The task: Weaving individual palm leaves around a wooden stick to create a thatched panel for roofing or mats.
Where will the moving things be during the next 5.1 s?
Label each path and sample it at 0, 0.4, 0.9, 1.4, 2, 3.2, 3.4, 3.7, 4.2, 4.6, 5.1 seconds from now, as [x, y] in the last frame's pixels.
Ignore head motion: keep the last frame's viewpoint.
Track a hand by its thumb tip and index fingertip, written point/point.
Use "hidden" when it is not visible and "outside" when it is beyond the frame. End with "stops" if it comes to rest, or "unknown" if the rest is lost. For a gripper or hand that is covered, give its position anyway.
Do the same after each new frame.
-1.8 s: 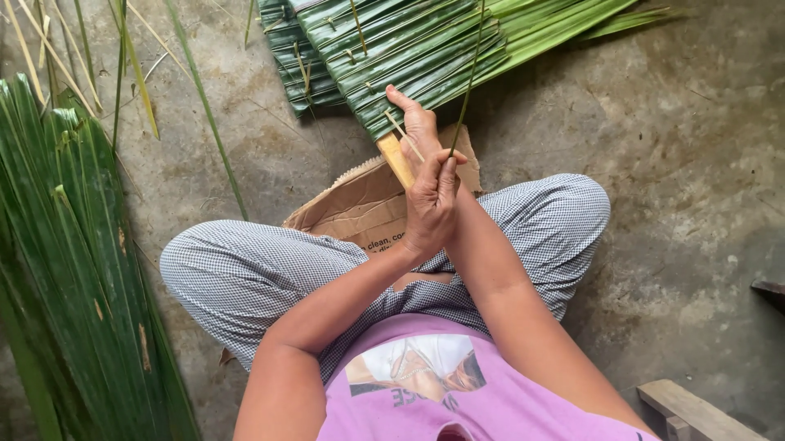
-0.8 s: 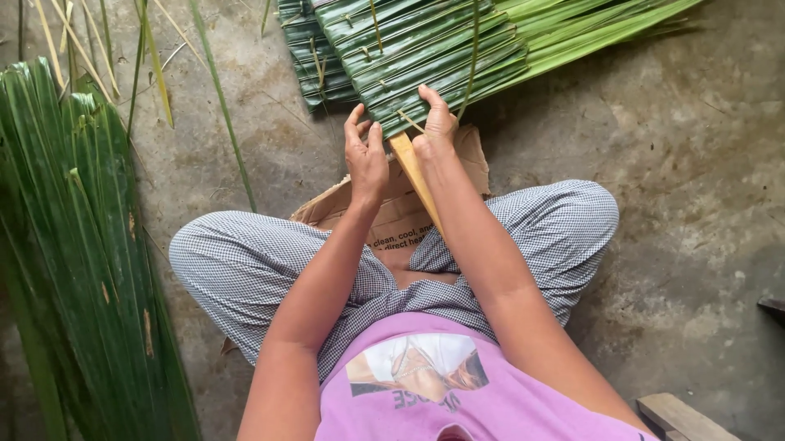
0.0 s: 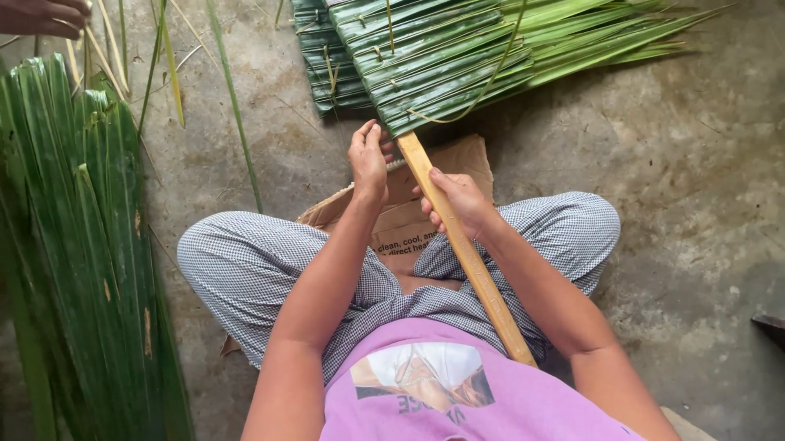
wooden stick with thatched leaf panel: [408, 143] [383, 119] [373, 109] [363, 115] [403, 110] stops
long green palm leaf with brown marks: hidden hidden hidden hidden [127, 247] [280, 158] [302, 148] [314, 103] [319, 94] stops
long green palm leaf: hidden hidden hidden hidden hidden hidden hidden hidden [118, 245] [119, 235] [111, 197]
left hand: [375, 126]/[374, 121] [377, 122]/[385, 114] [380, 111]/[377, 101] [251, 108]/[252, 91] [145, 254]/[119, 253] [360, 156]/[370, 127] [403, 151]/[411, 130] [312, 121]/[307, 88] [165, 245]/[139, 245] [161, 242]/[132, 248] [120, 198]/[88, 175]
right hand: [434, 167]/[427, 188] [429, 152]/[417, 176] [428, 133]/[418, 156] [446, 148]/[430, 162] [448, 152]/[437, 155] [463, 189]/[447, 146] [480, 142]/[458, 106] [485, 121]/[471, 102] stops

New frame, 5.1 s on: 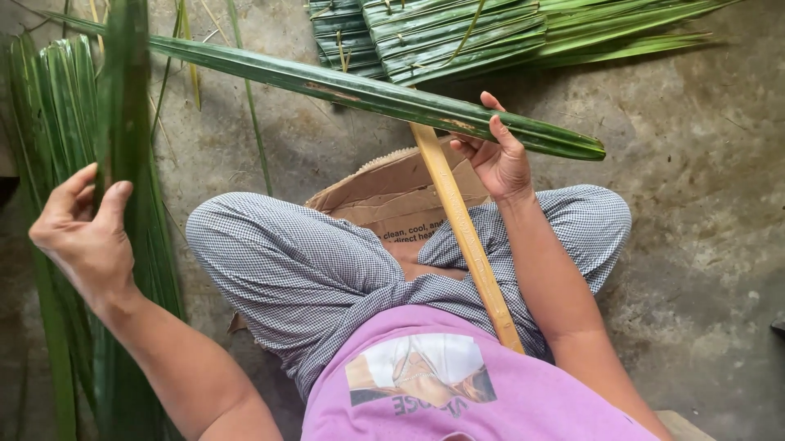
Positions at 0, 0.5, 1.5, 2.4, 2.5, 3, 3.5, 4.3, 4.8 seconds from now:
long green palm leaf with brown marks: [334, 87] [329, 98] [286, 171] [294, 172] stops
long green palm leaf: [120, 190] [271, 168] [287, 100] [298, 144] [299, 145] [297, 147] [296, 149] [298, 141] [296, 153]
left hand: [129, 191]/[97, 167] [406, 156]/[416, 126] [394, 78]/[394, 54] [406, 117]/[415, 98] [407, 118]/[417, 99] [412, 119]/[421, 101] [412, 122]/[419, 105] [410, 146]/[396, 96] [413, 146]/[398, 99]
right hand: [496, 119]/[487, 95] [493, 131]/[487, 93] [468, 119]/[460, 97] [474, 112]/[467, 110] [476, 111]/[468, 110] [477, 109]/[469, 112] [475, 106]/[468, 113] [482, 86]/[475, 89] [483, 87]/[476, 89]

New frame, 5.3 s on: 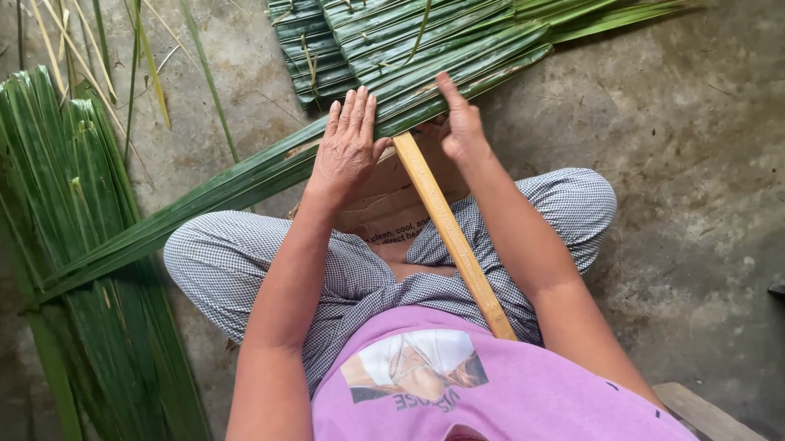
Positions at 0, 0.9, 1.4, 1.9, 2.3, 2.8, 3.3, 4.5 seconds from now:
long green palm leaf with brown marks: [276, 180] [274, 181] [292, 193] [404, 124] [410, 121] [412, 122] [430, 115] [440, 113]
long green palm leaf: [272, 160] [270, 164] [289, 178] [430, 92] [418, 97] [414, 98] [423, 95] [433, 92]
left hand: [391, 140]/[369, 96] [356, 115]/[342, 130] [398, 101]/[370, 132] [394, 100]/[388, 115] [391, 96]/[389, 106] [388, 99]/[385, 109] [383, 107]/[383, 111] [387, 106]/[389, 111]
right hand: [440, 78]/[431, 90] [405, 88]/[416, 95] [407, 91]/[414, 100] [401, 93]/[411, 104] [441, 111]/[408, 161] [433, 103]/[421, 108] [510, 66]/[529, 80] [486, 61]/[482, 68]

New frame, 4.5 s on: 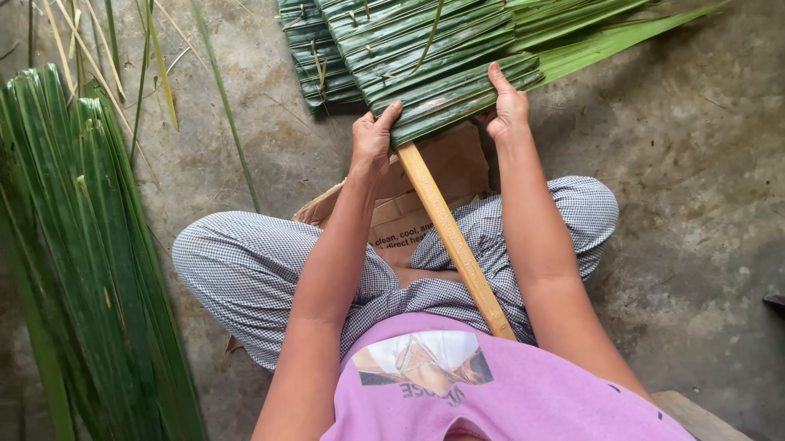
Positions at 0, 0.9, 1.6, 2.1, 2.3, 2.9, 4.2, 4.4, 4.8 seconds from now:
wooden stick with thatched leaf panel: [407, 152] [406, 152] [407, 148] [403, 145] [403, 145] [401, 144] [400, 136] stops
long green palm leaf with brown marks: [448, 115] [447, 127] [447, 121] [446, 117] [446, 118] [445, 117] [440, 106] [441, 105] [445, 97]
long green palm leaf: [442, 94] [443, 108] [443, 101] [442, 97] [442, 99] [441, 97] [435, 87] [436, 86] [437, 78]
left hand: [397, 106]/[398, 111] [367, 105]/[379, 105] [367, 102]/[369, 110] [372, 140]/[389, 132] [378, 150]/[403, 141] [374, 144]/[416, 143] [372, 138]/[419, 142] [373, 139]/[418, 143] [369, 104]/[376, 103]
right hand: [494, 65]/[489, 72] [499, 91]/[506, 108] [500, 81]/[508, 97] [498, 80]/[499, 89] [498, 82]/[496, 88] [496, 81]/[495, 86] [499, 64]/[495, 71] [498, 59]/[494, 64] [492, 45]/[488, 53]

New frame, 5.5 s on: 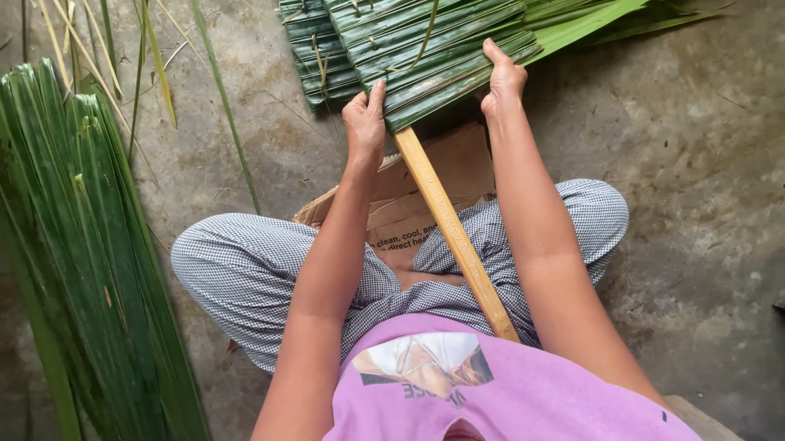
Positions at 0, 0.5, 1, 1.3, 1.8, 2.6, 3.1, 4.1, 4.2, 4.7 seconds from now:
thin green stitching strip: [429, 29] [429, 29] [429, 29] [429, 29] [429, 29] [429, 29] [424, 17] [456, 55] [457, 72] [489, 100]
left hand: [380, 86]/[390, 98] [379, 87]/[388, 96] [379, 91]/[387, 96] [377, 88]/[381, 97] [364, 90]/[375, 106] [351, 10]/outside outside/[357, 2] [375, 74]/[376, 73] stops
right hand: [488, 43]/[487, 44] [485, 43]/[483, 54] [414, 88]/[411, 87] [402, 86]/[407, 96] [394, 82]/[411, 93] [401, 91]/[402, 93] stops

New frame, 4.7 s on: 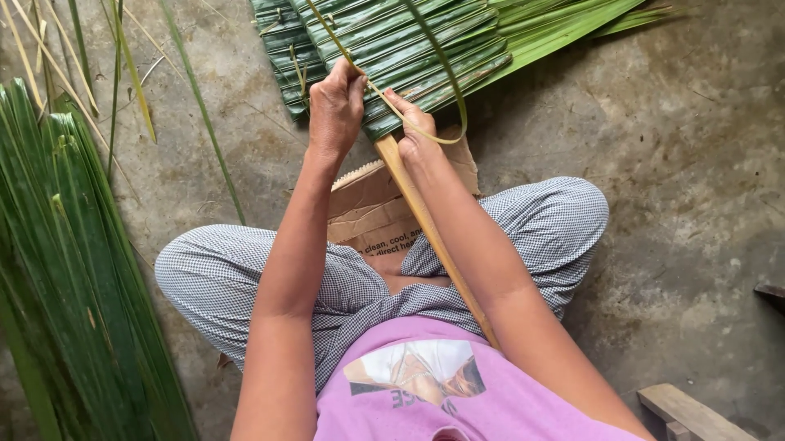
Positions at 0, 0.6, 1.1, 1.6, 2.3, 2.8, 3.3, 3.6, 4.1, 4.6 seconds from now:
wooden stick with thatched leaf panel: [386, 146] [387, 146] [388, 147] [392, 141] [396, 127] [391, 135] stops
long green palm leaf with brown marks: [442, 93] [443, 95] [445, 96] [449, 90] [455, 79] [444, 85] [450, 88] [449, 87] stops
long green palm leaf: [433, 75] [435, 75] [436, 76] [441, 71] [445, 58] [434, 64] stops
thin green stitching strip: [462, 110] [538, 156] [495, 172] [497, 104] [481, 62] [471, 93] [481, 67] [481, 67] [497, 65] [489, 58]
left hand: [359, 82]/[361, 78] [367, 83]/[363, 85] [367, 82]/[363, 87] [338, 96]/[341, 84] [384, 141]/[381, 129] [353, 127]/[353, 119] [369, 124]/[374, 126] [374, 123]/[375, 133] [381, 121]/[381, 130] [381, 121]/[382, 126]
right hand: [389, 93]/[387, 98] [391, 92]/[388, 94] [392, 91]/[388, 92] [393, 88]/[390, 86] [398, 72]/[396, 69] [389, 75]/[393, 79] [392, 75]/[394, 76] [392, 76]/[394, 77] [388, 78]/[393, 82] [385, 80]/[391, 83]

